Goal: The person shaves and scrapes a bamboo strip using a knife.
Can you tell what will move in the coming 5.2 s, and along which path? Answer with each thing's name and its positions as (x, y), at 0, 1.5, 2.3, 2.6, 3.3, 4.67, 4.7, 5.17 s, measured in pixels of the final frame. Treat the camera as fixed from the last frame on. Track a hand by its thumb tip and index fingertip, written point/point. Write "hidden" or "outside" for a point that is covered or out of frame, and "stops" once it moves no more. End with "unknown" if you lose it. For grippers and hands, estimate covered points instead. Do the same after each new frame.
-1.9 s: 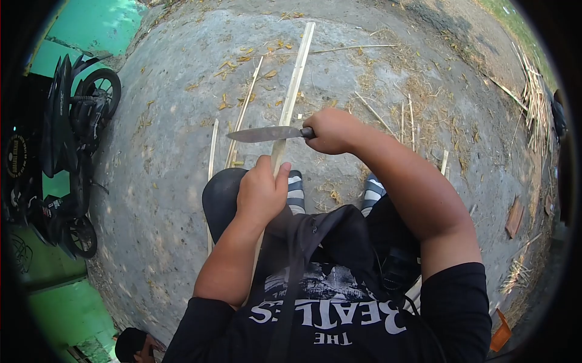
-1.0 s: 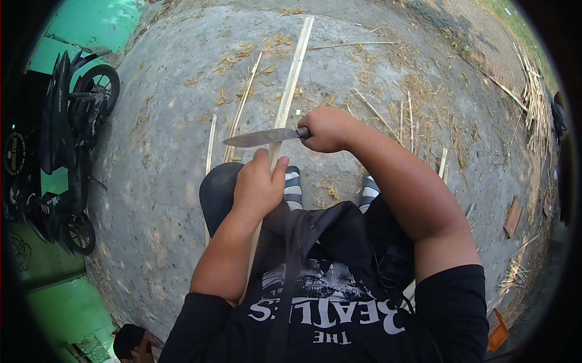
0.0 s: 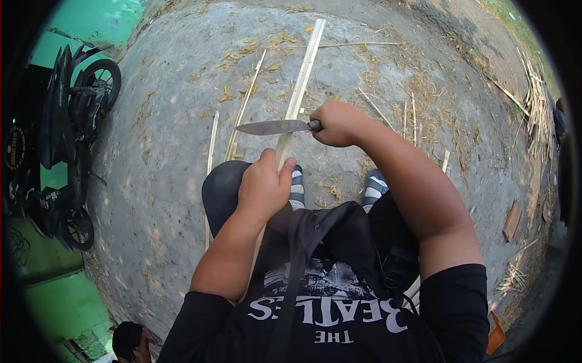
black-handled knife: (280, 126) (287, 125) (295, 105) (288, 127) (287, 124) (290, 103) (288, 104) (285, 103)
long wide bamboo strip: (282, 150) (283, 149) (285, 150) (284, 149) (284, 150) (282, 138) stops
left hand: (292, 161)/(275, 165) (294, 162)/(275, 167) (293, 163)/(276, 170) (293, 163)/(275, 168) (293, 164)/(276, 170) (281, 151)/(285, 163) stops
right hand: (321, 135)/(321, 132) (323, 128)/(324, 125) (331, 124)/(332, 123) (326, 133)/(325, 132) (325, 129)/(326, 127) (327, 122)/(326, 110) (325, 123)/(324, 110) (316, 120)/(329, 113)

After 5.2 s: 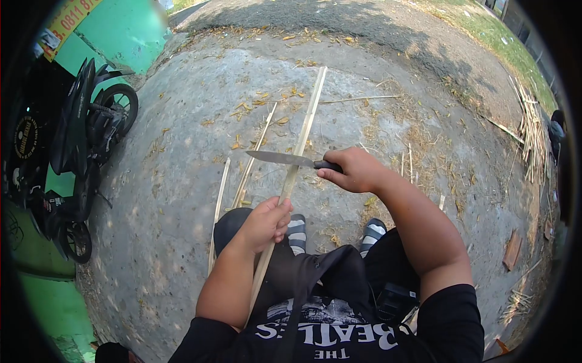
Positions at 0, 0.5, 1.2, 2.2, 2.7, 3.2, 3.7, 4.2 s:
black-handled knife: (295, 160) (286, 170) (314, 133) (288, 171) (306, 149) (330, 123) (331, 128) (328, 121)
long wide bamboo strip: (288, 187) (289, 187) (291, 186) (296, 183) (301, 187) stops
left hand: (289, 200)/(290, 211) (289, 202)/(290, 212) (292, 202)/(292, 211) (292, 204)/(294, 216) (299, 209)/(299, 219) stops
right hand: (320, 176)/(331, 170) (314, 175)/(327, 172) (330, 157)/(343, 160) (325, 176)/(331, 172) (338, 165)/(344, 161) (350, 155)/(356, 153) (351, 157)/(359, 157) (349, 150)/(355, 150)

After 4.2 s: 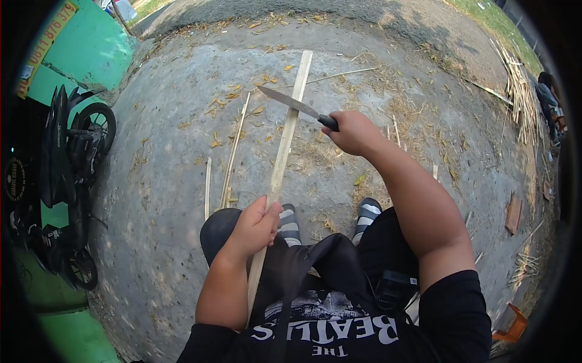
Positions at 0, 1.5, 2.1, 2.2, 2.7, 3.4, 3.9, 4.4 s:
black-handled knife: (297, 105) (290, 131) (280, 159) (295, 128) (311, 101) (275, 162) (283, 146) (299, 138)
long wide bamboo strip: (276, 182) (279, 183) (278, 184) (275, 186) (275, 185) (278, 182) (276, 188) (294, 181)
left hand: (279, 203)/(281, 213) (280, 202)/(283, 211) (279, 203)/(282, 212) (277, 203)/(281, 212) (277, 203)/(280, 213) (280, 204)/(282, 213) (279, 204)/(282, 213) (296, 203)/(297, 212)
right hand: (325, 133)/(331, 132) (319, 156)/(327, 151) (314, 164)/(319, 159) (319, 152)/(324, 148) (328, 130)/(336, 129) (309, 165)/(315, 159) (314, 160)/(321, 155) (328, 159)/(338, 154)

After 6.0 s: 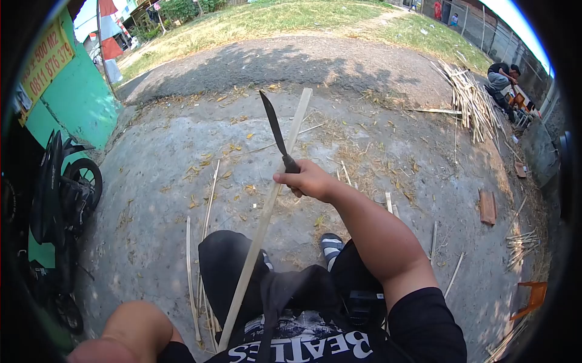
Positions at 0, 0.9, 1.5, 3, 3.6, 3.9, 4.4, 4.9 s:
black-handled knife: hidden (238, 208) (254, 175) (248, 188) (239, 210) (248, 199) (250, 188) (259, 166)
long wide bamboo strip: hidden (237, 204) (242, 215) (241, 218) stops

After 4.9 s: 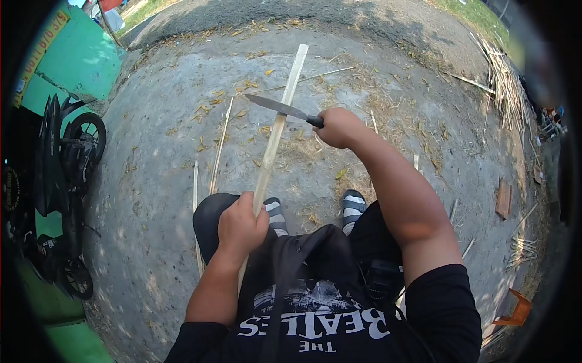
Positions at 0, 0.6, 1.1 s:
black-handled knife: (285, 109) (258, 146) (263, 141)
right hand: (315, 139)/(317, 137) (291, 163)/(298, 152) (290, 158)/(303, 153)

